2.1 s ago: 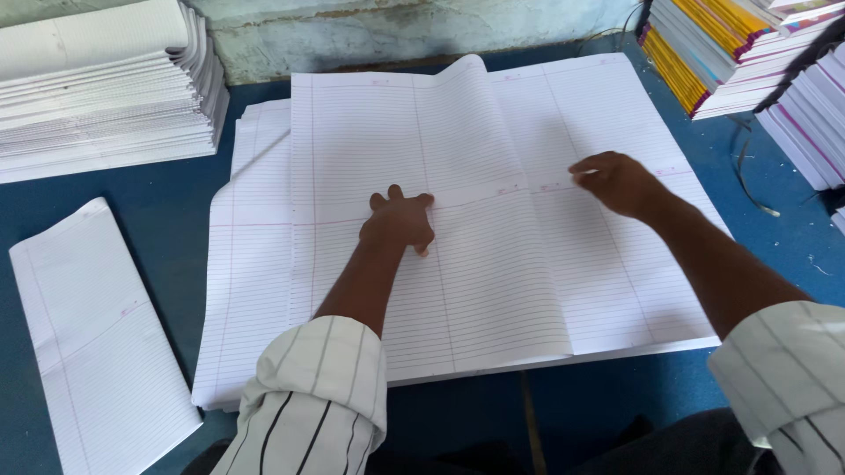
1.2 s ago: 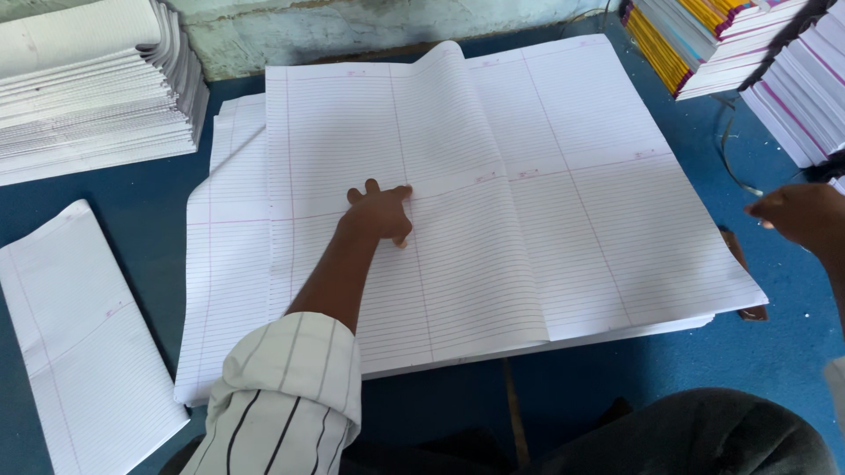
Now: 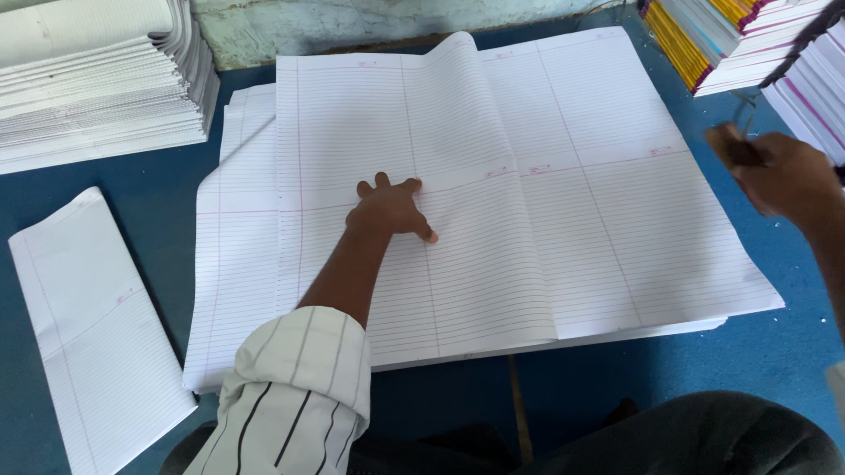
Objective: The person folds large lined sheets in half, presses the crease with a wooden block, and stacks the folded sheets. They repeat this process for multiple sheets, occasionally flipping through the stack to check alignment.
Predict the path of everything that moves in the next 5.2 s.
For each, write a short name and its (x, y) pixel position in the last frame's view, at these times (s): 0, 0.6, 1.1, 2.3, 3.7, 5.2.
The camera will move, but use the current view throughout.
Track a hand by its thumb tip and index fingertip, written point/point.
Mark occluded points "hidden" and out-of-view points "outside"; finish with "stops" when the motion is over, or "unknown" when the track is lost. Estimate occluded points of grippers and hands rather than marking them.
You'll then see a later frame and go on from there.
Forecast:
wooden block: (742, 158) (530, 180) (522, 210) (502, 142) (489, 78) (494, 126)
right hand: (736, 173)/(752, 164) (536, 191)/(516, 161) (528, 221)/(512, 197) (515, 153)/(505, 129) (492, 94)/(493, 69) (497, 141)/(487, 116)

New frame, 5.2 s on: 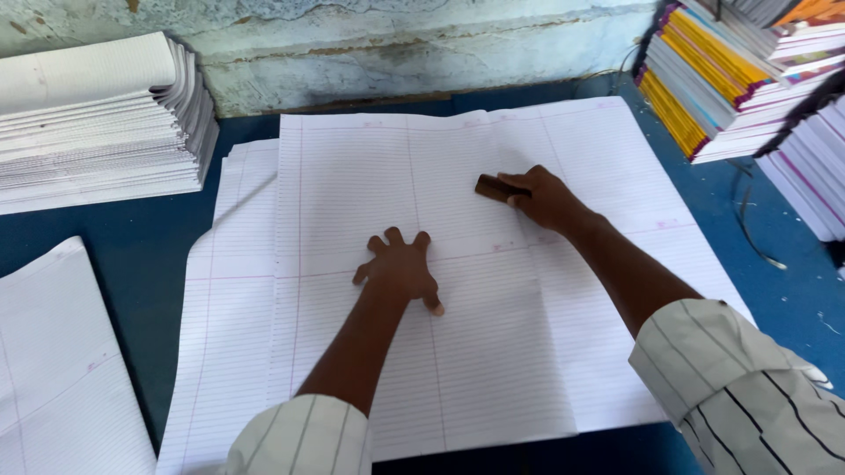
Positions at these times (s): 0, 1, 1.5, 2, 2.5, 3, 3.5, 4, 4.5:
wooden block: (510, 193) (548, 315) (566, 357) (578, 379) (585, 380) (647, 270) (655, 274) stops
large lined paper sheets: (417, 264) (422, 255) (422, 253) (421, 253) (421, 253) (420, 254) (422, 254) (420, 251) (446, 249)
left hand: (438, 315)/(422, 240) (442, 302)/(415, 257) (443, 302)/(417, 255) (445, 300)/(417, 257) (445, 299)/(419, 257) (444, 300)/(417, 259) (437, 301)/(408, 273) (298, 287)/(285, 288) (322, 279)/(304, 270)
right hand: (509, 201)/(499, 175) (554, 321)/(528, 295) (575, 359)/(544, 339) (589, 382)/(557, 363) (597, 383)/(565, 361) (659, 272)/(652, 240) (613, 269)/(612, 239) (536, 278)/(551, 254) (549, 262)/(551, 253)

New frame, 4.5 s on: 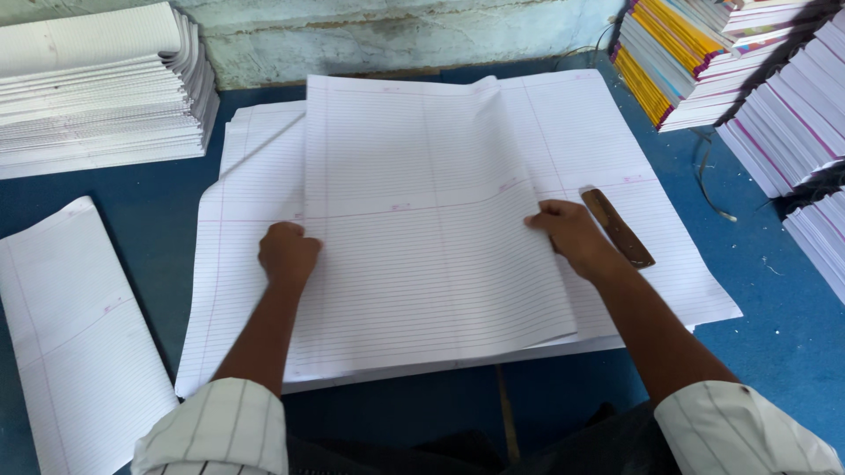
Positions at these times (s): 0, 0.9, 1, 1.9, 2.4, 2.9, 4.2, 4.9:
left hand: (317, 242)/(300, 234) (371, 239)/(360, 231) (367, 234)/(360, 231) (369, 237)/(362, 233) (371, 235)/(363, 233) (386, 238)/(362, 230) (380, 240)/(364, 232) (370, 230)/(367, 233)
right hand: (526, 218)/(529, 213) (474, 237)/(477, 220) (482, 238)/(483, 213) (449, 259)/(468, 210) (432, 269)/(452, 217) (426, 260)/(441, 224) (436, 237)/(462, 191) (433, 238)/(462, 192)

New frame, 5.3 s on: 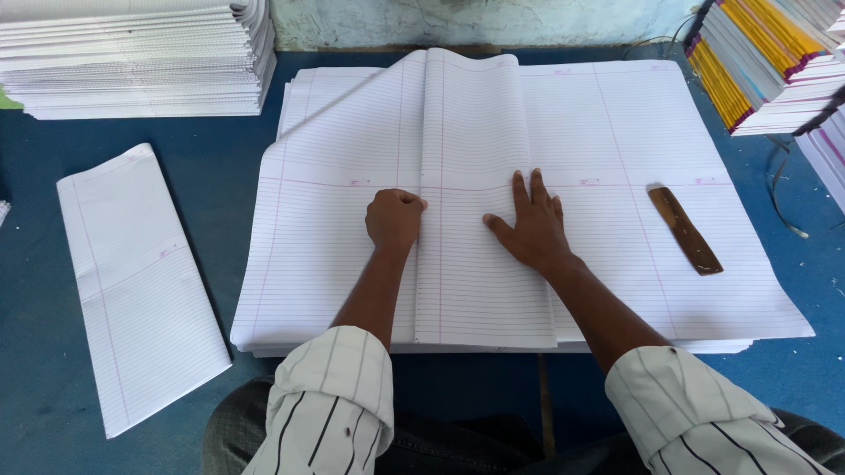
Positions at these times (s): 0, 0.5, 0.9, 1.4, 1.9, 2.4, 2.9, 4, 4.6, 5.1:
wooden block: (685, 231) (685, 231) (685, 231) (685, 231) (685, 231) (685, 231) (681, 227) (528, 164) (531, 184) (533, 158)
left hand: (424, 202)/(420, 206) (423, 204)/(420, 209) (422, 206)/(418, 210) (414, 207)/(413, 201) (427, 205)/(431, 187) (434, 211)/(427, 191) (446, 221)/(438, 168) (462, 202)/(445, 171) (473, 203)/(444, 172) (473, 203)/(444, 173)
right hand: (487, 218)/(520, 173) (486, 220)/(519, 174) (485, 222)/(518, 175) (483, 224)/(517, 178) (486, 224)/(519, 179) (573, 185)/(579, 166) (655, 231)/(667, 214) (527, 179)/(518, 153) (528, 208)/(516, 184) (529, 189)/(520, 166)

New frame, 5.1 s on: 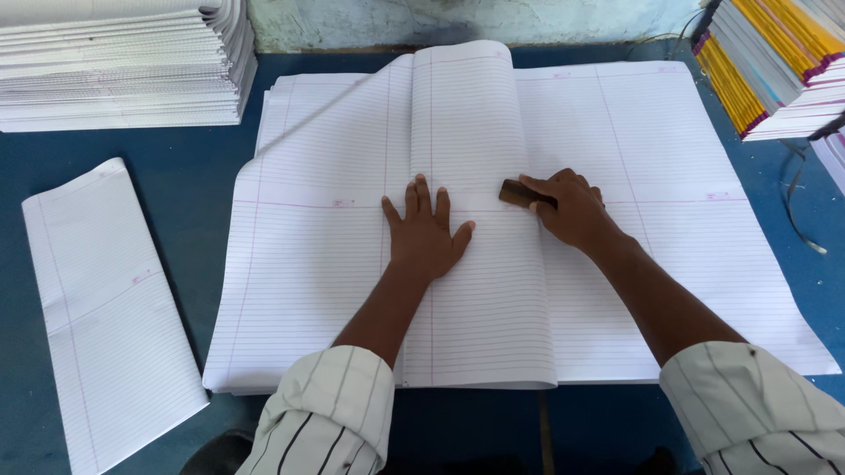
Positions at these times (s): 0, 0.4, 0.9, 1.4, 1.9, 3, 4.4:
wooden block: (536, 198) (524, 158) (512, 110) (504, 76) (501, 60) (518, 95) (557, 231)
left hand: (471, 225)/(439, 189) (469, 224)/(437, 189) (466, 227)/(434, 191) (464, 226)/(431, 190) (463, 224)/(431, 189) (462, 225)/(430, 190) (482, 249)/(439, 194)
right hand: (533, 207)/(523, 181) (528, 177)/(518, 153) (523, 142)/(516, 117) (520, 115)/(516, 92) (519, 98)/(519, 77) (520, 130)/(519, 105) (536, 222)/(522, 197)

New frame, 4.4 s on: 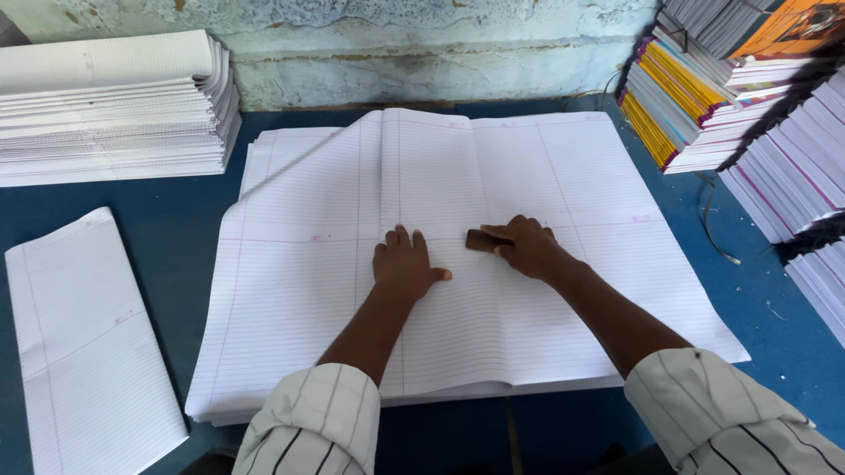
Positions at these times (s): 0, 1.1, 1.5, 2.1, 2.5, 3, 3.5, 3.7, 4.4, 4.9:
wooden block: (498, 243) (504, 294) (508, 301) (509, 325) (509, 323) (511, 288) (526, 308) (525, 328) (540, 322) (704, 281)
large lined paper sheets: (437, 240) (433, 236) (437, 241) (437, 238) (436, 238) (444, 225) (448, 223) stops
left hand: (451, 276)/(412, 230) (436, 309)/(417, 241) (441, 313)/(401, 259) (418, 288)/(377, 272) (400, 291)/(377, 289) (410, 274)/(391, 275) stops
right hand: (497, 251)/(484, 231) (508, 304)/(488, 282) (514, 310)/(492, 286) (518, 335)/(490, 312) (514, 334)/(495, 305) (511, 299)/(509, 272) (526, 320)/(514, 294) (529, 338)/(510, 314) (547, 331)/(530, 309) (706, 279)/(710, 253)

